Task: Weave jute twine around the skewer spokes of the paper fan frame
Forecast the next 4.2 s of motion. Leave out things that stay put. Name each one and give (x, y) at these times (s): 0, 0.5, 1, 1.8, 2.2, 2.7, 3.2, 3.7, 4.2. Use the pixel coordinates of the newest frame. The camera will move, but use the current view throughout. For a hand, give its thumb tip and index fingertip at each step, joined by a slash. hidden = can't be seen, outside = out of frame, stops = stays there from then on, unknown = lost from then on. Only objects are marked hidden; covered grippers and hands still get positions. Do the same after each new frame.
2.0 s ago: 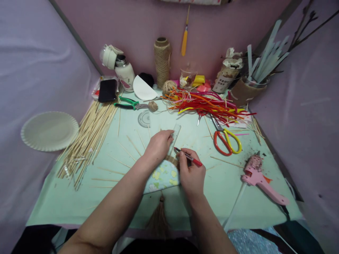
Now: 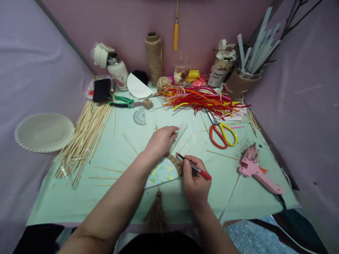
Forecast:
red marker pen: (195, 167) (196, 163) (191, 156) (191, 156) (191, 157) (191, 156) (193, 157) (203, 170) (190, 153)
clear plastic ruler: (178, 138) (178, 139) (177, 138) (177, 138) (177, 138) (177, 138) (177, 138) (176, 139) (162, 145)
paper fan frame with skewer spokes and tassel: (159, 171) (159, 171) (159, 171) (159, 171) (159, 171) (159, 171) (159, 171) (159, 171) (150, 169)
left hand: (174, 135)/(178, 128) (174, 136)/(178, 130) (174, 136)/(178, 130) (173, 136)/(177, 130) (173, 136)/(177, 130) (173, 137)/(177, 130) (173, 136)/(177, 130) (173, 133)/(177, 127) (158, 138)/(162, 132)
right hand: (186, 162)/(184, 158) (187, 157)/(185, 153) (184, 153)/(183, 149) (184, 152)/(182, 150) (184, 152)/(182, 150) (184, 153)/(182, 150) (185, 153)/(184, 150) (193, 164)/(192, 159) (183, 149)/(181, 148)

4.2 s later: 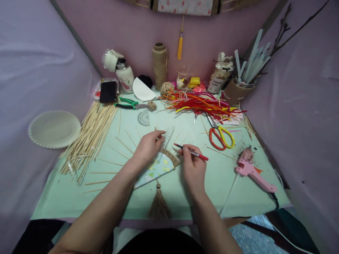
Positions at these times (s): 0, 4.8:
clear plastic ruler: (165, 145) (179, 139)
left hand: (162, 138)/(166, 133) (178, 134)/(181, 129)

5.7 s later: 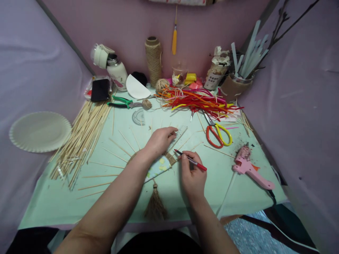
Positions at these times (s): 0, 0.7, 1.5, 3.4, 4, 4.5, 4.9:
left hand: (174, 136)/(178, 130) (173, 136)/(177, 131) (173, 136)/(177, 131) (179, 138)/(183, 134) stops
right hand: (184, 156)/(182, 154) (183, 155)/(181, 152) (183, 153)/(180, 151) (191, 159)/(189, 154) (191, 158)/(189, 154) stops

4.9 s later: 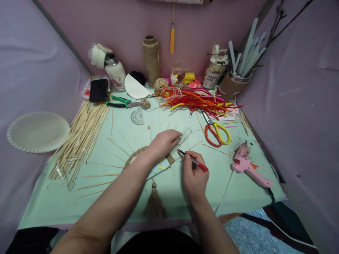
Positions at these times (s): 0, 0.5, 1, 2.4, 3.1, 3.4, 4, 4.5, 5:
red marker pen: (194, 160) (194, 160) (194, 161) (194, 161) (194, 160) (196, 162) (201, 173) stops
clear plastic ruler: (181, 141) (181, 141) (181, 141) (181, 142) (181, 141) (181, 142) (185, 146) stops
left hand: (177, 140)/(182, 136) (178, 140)/(182, 137) (178, 140)/(182, 137) (178, 140)/(182, 137) (178, 140)/(182, 137) (179, 140)/(183, 137) (183, 144)/(187, 141) (183, 145)/(187, 142) (183, 146)/(188, 144)
right hand: (188, 156)/(185, 155) (188, 156)/(186, 154) (188, 156)/(186, 155) (188, 156)/(186, 155) (188, 156)/(186, 155) (190, 157)/(187, 156) (194, 166)/(192, 163) stops

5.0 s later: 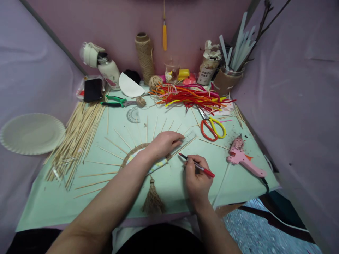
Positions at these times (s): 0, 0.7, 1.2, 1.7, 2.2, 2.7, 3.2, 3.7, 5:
red marker pen: (197, 165) (195, 166) (194, 165) (194, 165) (194, 165) (195, 166) (199, 168) (224, 181) (285, 24)
left hand: (180, 142)/(185, 139) (180, 142)/(184, 140) (180, 142)/(185, 140) (180, 142)/(185, 139) (180, 142)/(184, 140) (180, 142)/(184, 139) (180, 138)/(185, 134) (174, 183)/(179, 176) (156, 201)/(166, 200)
right hand: (191, 159)/(187, 159) (188, 159)/(186, 159) (188, 159)/(186, 159) (189, 159)/(186, 160) (188, 159)/(186, 160) (189, 159)/(186, 160) (194, 162)/(192, 156) (205, 176)/(216, 172) (266, 34)/(264, 31)

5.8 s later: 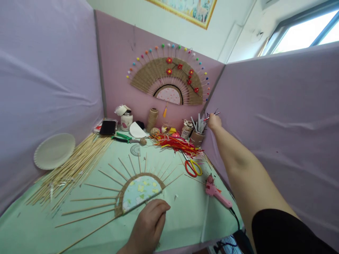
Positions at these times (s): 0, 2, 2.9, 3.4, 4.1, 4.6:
right hand: (209, 119)/(209, 118) (176, 142)/(174, 141) (179, 146)/(175, 141) (189, 145)/(187, 139) (170, 147)/(172, 145) (166, 166)/(166, 168)

